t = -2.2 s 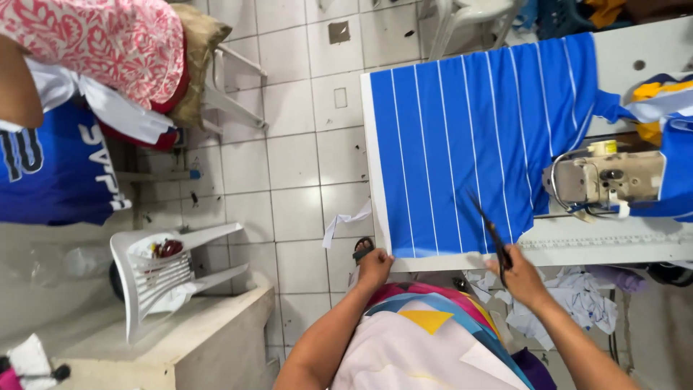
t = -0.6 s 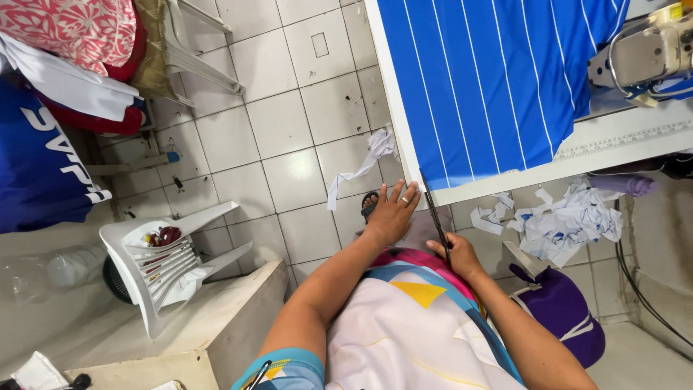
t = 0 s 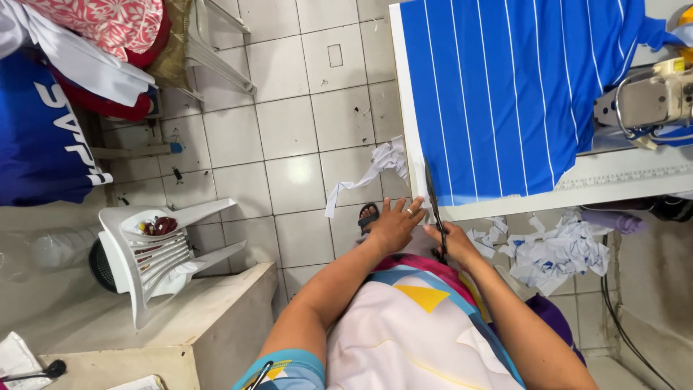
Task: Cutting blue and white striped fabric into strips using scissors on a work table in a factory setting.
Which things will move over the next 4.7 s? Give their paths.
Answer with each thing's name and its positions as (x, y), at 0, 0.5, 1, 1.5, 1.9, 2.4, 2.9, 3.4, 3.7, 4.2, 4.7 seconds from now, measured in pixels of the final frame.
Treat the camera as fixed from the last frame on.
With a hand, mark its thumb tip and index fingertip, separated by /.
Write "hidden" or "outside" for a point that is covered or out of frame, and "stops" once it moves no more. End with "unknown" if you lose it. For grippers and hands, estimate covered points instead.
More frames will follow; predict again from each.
black scissors: (435, 210) (430, 162) (422, 125) (415, 88) (412, 71) (480, 233) (457, 231) (453, 204) (453, 182) (449, 152) (444, 119)
left hand: (408, 237)/(422, 212) (414, 234)/(421, 212) (410, 225)/(418, 211) (406, 218)/(417, 209) (403, 216)/(417, 210) (410, 220)/(422, 197) (412, 228)/(428, 204) (414, 226)/(427, 207) (416, 227)/(429, 209) (418, 230)/(427, 208) (418, 221)/(429, 200)
right hand: (419, 225)/(434, 239) (415, 177)/(431, 193) (408, 144)/(425, 155) (402, 106)/(418, 121) (397, 88)/(416, 101) (482, 255)/(496, 265) (445, 250)/(453, 259) (437, 226)/(452, 240) (438, 199)/(449, 217) (433, 171)/(449, 186) (429, 135)/(446, 150)

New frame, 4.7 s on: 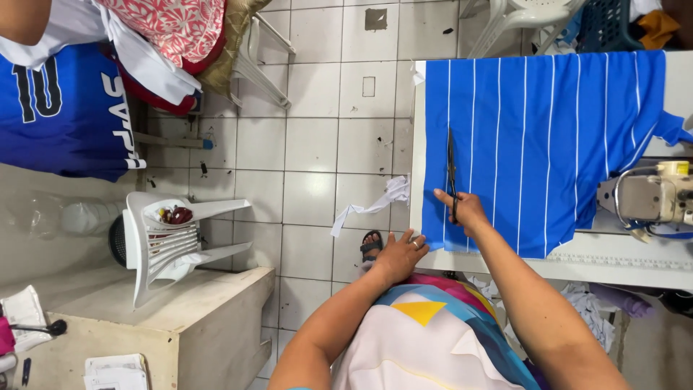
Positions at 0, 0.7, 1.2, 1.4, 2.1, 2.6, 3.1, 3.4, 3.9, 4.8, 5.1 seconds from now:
black scissors: (452, 175) (452, 122) (460, 160) (486, 255) (496, 282) (499, 260) (502, 230) (502, 213) (504, 169) (506, 122) (514, 142)
left hand: (412, 266)/(426, 247) (409, 254)/(424, 246) (414, 258)/(425, 245) (428, 263)/(443, 240) (436, 270)/(455, 252) (438, 271)/(456, 252) (437, 273)/(454, 251) (437, 270)/(455, 252) (440, 266)/(454, 252) stops
right hand: (435, 188)/(449, 205) (436, 132)/(448, 154) (454, 171)/(461, 194) (482, 281)/(494, 295) (478, 305)/(489, 319) (478, 281)/(490, 295) (483, 245)/(494, 262) (483, 229)/(495, 246) (488, 182)/(496, 202) (487, 133)/(498, 154) (502, 157)/(511, 175)

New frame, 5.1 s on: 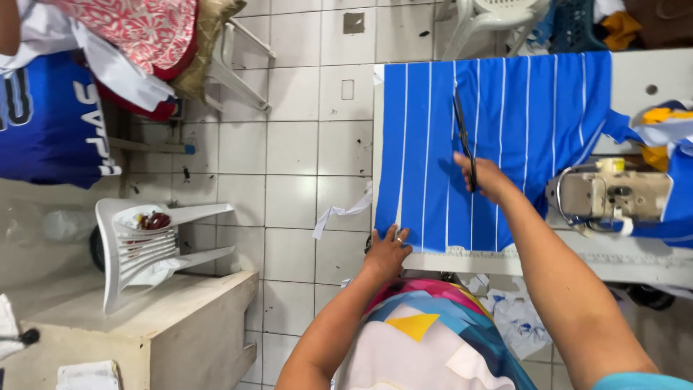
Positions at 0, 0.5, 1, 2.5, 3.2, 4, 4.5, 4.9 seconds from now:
black scissors: (465, 141) (519, 253) (501, 306) (484, 239) (483, 193) (482, 148) (483, 128) (490, 135)
left hand: (401, 268)/(410, 249) (435, 274)/(454, 255) (444, 279)/(462, 255) (443, 280)/(458, 258) (439, 278)/(455, 256) (439, 276)/(453, 256) (437, 275)/(452, 256) (446, 262)/(451, 235)
right hand: (453, 156)/(464, 173) (501, 276)/(517, 269) (493, 326)/(497, 342) (466, 258)/(481, 275) (464, 207)/(475, 224) (467, 159)/(476, 180) (466, 138)/(476, 161) (476, 153)/(488, 169)

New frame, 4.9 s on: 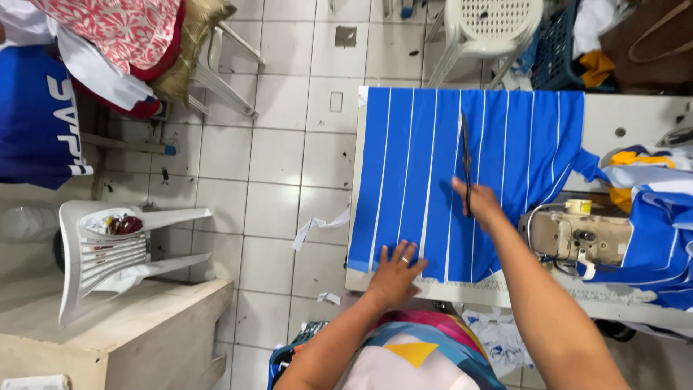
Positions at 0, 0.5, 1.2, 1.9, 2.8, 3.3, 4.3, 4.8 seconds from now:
black scissors: (467, 165) (480, 227) (484, 288) (526, 147) (448, 281) (452, 284) (393, 290) (360, 260)
blue fabric with white stripes: (457, 182) (464, 191) (459, 209) (464, 208) (456, 213) stops
left hand: (417, 289)/(423, 262) (427, 273)/(432, 246) (400, 258)/(398, 232) (414, 238)/(402, 203) (397, 205)/(394, 157) (397, 206)/(394, 160) (346, 234)/(342, 218) (348, 241)/(344, 243)
right hand: (452, 182)/(463, 198) (490, 264)/(497, 253) (480, 318)/(490, 304) (492, 176)/(508, 167) (442, 304)/(449, 292) (450, 314)/(456, 302) (396, 314)/(409, 321) (352, 274)/(356, 291)

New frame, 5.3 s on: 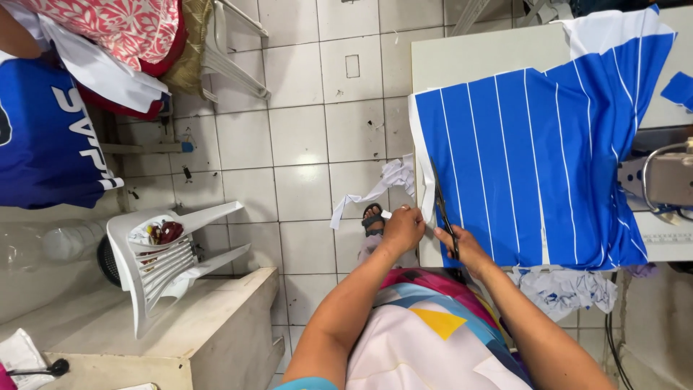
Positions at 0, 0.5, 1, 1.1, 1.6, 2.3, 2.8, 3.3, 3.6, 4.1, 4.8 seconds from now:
black scissors: (443, 211) (438, 185) (430, 162) (431, 160) (429, 143) (487, 238) (475, 240) (471, 215) (467, 200) (461, 164) (455, 135)
white fabric edge strip: (427, 190) (422, 179) (419, 176) (420, 178) (420, 174) (384, 193) (400, 186) stops
left hand: (423, 222)/(419, 223) (421, 225)/(419, 224) (419, 227)/(418, 226) (419, 227)/(418, 227) (418, 228)/(417, 227) (400, 251)/(397, 226) (434, 261)/(449, 237) stops
right hand: (434, 229)/(444, 244) (425, 202)/(439, 217) (418, 181)/(434, 196) (418, 176)/(434, 193) (416, 163)/(433, 178) (487, 264)/(494, 277) (466, 265)/(475, 278) (455, 236)/(471, 251) (453, 220)/(469, 235) (446, 187)/(463, 201) (441, 155)/(460, 168)

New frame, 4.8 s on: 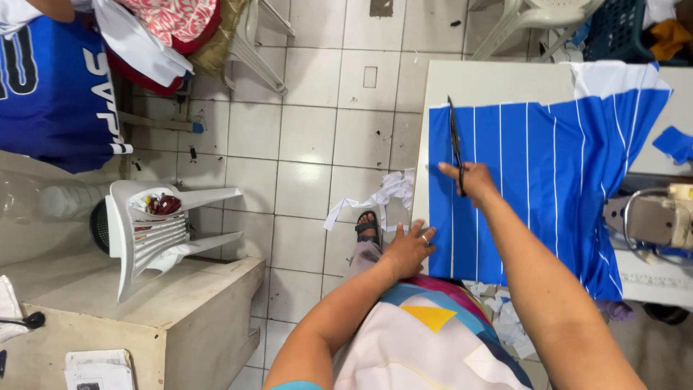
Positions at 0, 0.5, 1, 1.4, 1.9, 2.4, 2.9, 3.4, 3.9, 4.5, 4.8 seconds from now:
black scissors: (456, 148) (505, 187) (474, 152) (516, 291) (503, 247) (505, 226) (501, 201) (502, 176) (511, 131) (465, 226) (553, 294)
blue fabric with white stripes: (531, 193) (544, 195) (544, 188) stops
narrow blue fabric strip: (440, 190) (448, 205) (435, 197) (436, 193) stops
wide blue striped fabric strip: hidden hidden hidden hidden hidden hidden hidden hidden (473, 199) (469, 193) (498, 263)
left hand: (419, 266)/(432, 247) (435, 267)/(444, 246) (438, 270)/(447, 244) (454, 271)/(467, 240) (466, 267)/(472, 230) (465, 268)/(471, 231) (464, 268)/(470, 232) (462, 266)/(469, 231) (463, 267)/(470, 232) (435, 270)/(446, 235) (434, 264)/(436, 236)
right hand: (440, 165)/(456, 180) (494, 209)/(502, 229) (467, 172)/(476, 191) (515, 309)/(522, 325) (492, 266)/(500, 284) (487, 243)/(499, 263) (484, 218)/(498, 235) (485, 189)/(498, 206) (492, 168)/(502, 176) (472, 268)/(474, 258) (534, 326)/(543, 313)

